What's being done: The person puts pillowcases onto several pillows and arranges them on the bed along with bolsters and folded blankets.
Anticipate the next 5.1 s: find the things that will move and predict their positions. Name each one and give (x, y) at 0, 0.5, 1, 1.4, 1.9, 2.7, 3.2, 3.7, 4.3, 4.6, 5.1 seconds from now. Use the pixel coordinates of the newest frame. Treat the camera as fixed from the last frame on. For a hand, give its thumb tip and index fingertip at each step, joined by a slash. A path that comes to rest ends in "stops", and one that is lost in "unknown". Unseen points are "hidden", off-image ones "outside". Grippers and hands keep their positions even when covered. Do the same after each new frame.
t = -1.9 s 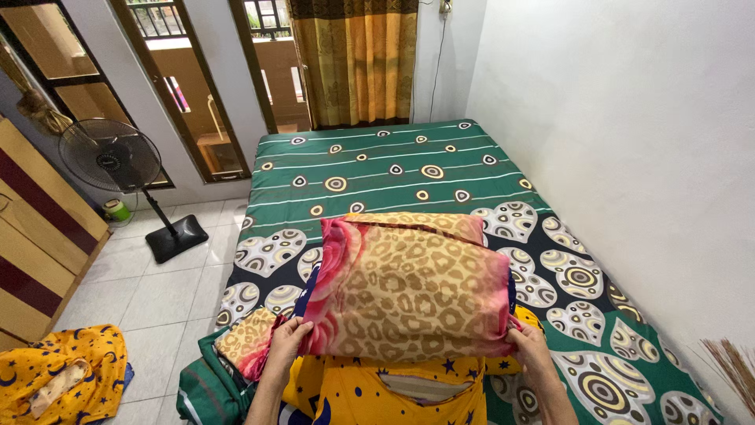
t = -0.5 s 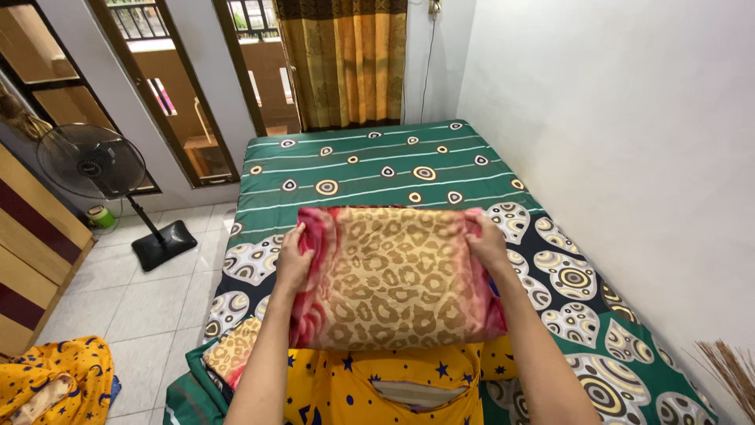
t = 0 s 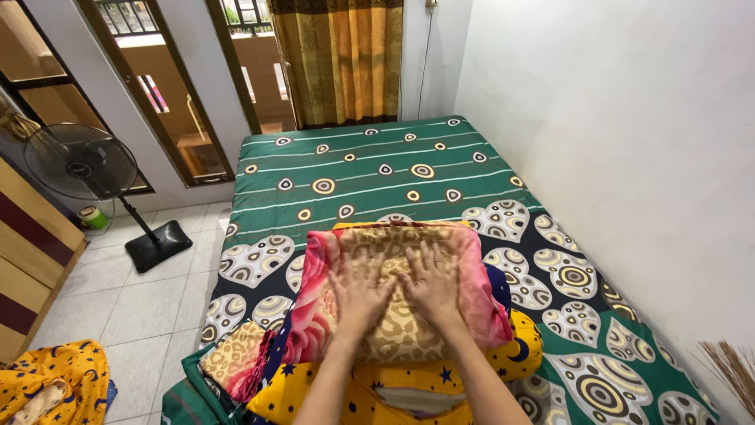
pink and leopard-print pillow: (399, 293) (398, 294) (395, 295) (395, 294) (398, 288) (392, 324) (401, 295) (396, 307) (396, 307) (389, 308) (394, 296)
left hand: (393, 281)/(380, 252) (335, 290)/(319, 273) (384, 249)/(376, 229) (352, 254)/(342, 243) (323, 234)/(319, 226) (276, 316)/(281, 301) (324, 300)/(308, 253) (328, 298)/(314, 279) (275, 342)/(271, 338) (271, 351)/(273, 355) (265, 316)/(261, 321)
right hand: (400, 274)/(409, 247) (457, 270)/(473, 251) (385, 255)/(389, 237) (430, 240)/(441, 224) (455, 231)/(460, 233) (507, 313)/(507, 308) (482, 287)/(490, 257) (472, 365)/(480, 354) (491, 374)/(495, 376) (485, 395)/(486, 397) (507, 363)/(506, 355)

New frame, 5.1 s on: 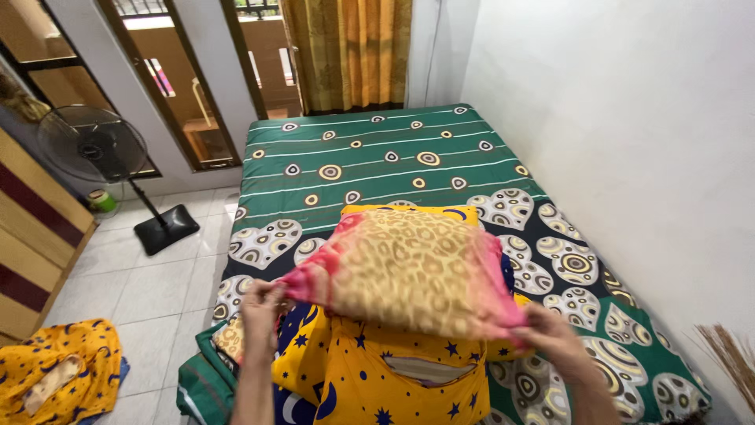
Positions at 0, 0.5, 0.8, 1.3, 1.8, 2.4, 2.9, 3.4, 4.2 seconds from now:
pink and leopard-print pillow: (407, 272) (399, 288) (397, 288) (373, 280) (399, 229) (416, 277) (415, 277) (428, 262) (440, 279)
left hand: (283, 287)/(278, 292) (273, 307)/(288, 307) (368, 315)/(372, 310) (313, 308)/(329, 293) (297, 204)/(276, 163) (353, 304)/(346, 308) (333, 265)/(342, 260) (344, 228)/(359, 225) (370, 289)/(370, 282)
right hand: (515, 336)/(515, 329) (516, 340)/(503, 324) (454, 318)/(459, 302) (506, 261)/(506, 249) (449, 264)/(433, 252) (519, 288)/(493, 275) (476, 239)/(475, 247) (497, 240)/(513, 202) (503, 248)/(519, 212)

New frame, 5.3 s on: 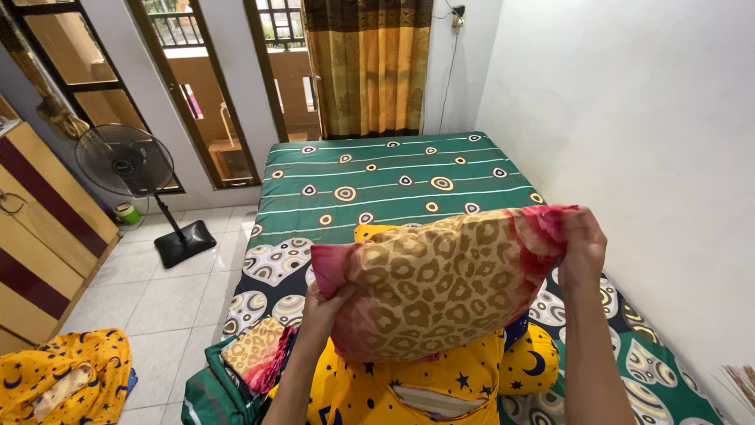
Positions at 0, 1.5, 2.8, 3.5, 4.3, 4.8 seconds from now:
pink and leopard-print pillow: (442, 283) (457, 117) (421, 302) (417, 302) (416, 299) (364, 287)
left hand: (352, 287)/(353, 274) (321, 174)/(309, 138) (352, 276)/(336, 250) (390, 276)/(374, 254) (347, 291)/(357, 296) (272, 313)/(283, 303)
right hand: (584, 213)/(567, 213) (616, 155)/(662, 122) (489, 283)/(511, 269) (457, 278)/(467, 259) (490, 273)/(487, 288) (436, 249)/(431, 251)

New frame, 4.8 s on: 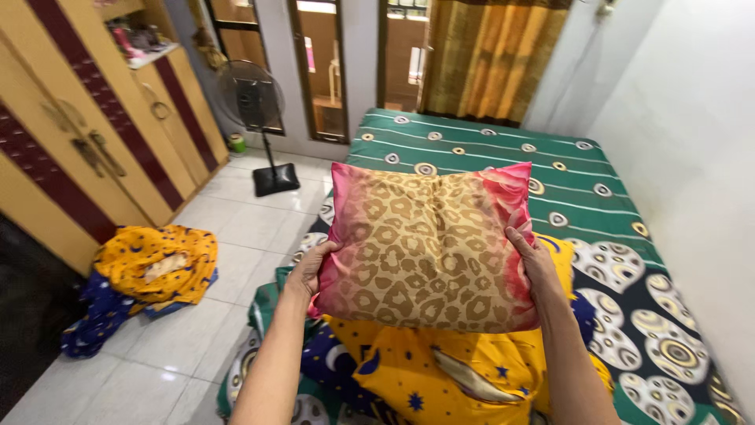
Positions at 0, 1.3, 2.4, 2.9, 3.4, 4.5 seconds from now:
pink and leopard-print pillow: (427, 248) (157, 184) (215, 126) (272, 112) (305, 95) (361, 79)
left hand: (338, 246)/(349, 240) (52, 199)/(42, 158) (157, 113)/(168, 93) (225, 92)/(236, 80) (272, 71)/(279, 70) (354, 52)/(359, 61)
right hand: (512, 233)/(505, 233) (240, 156)/(243, 159) (273, 119)/(275, 124) (325, 114)/(326, 120) (352, 95)/(352, 100) (396, 75)/(399, 81)

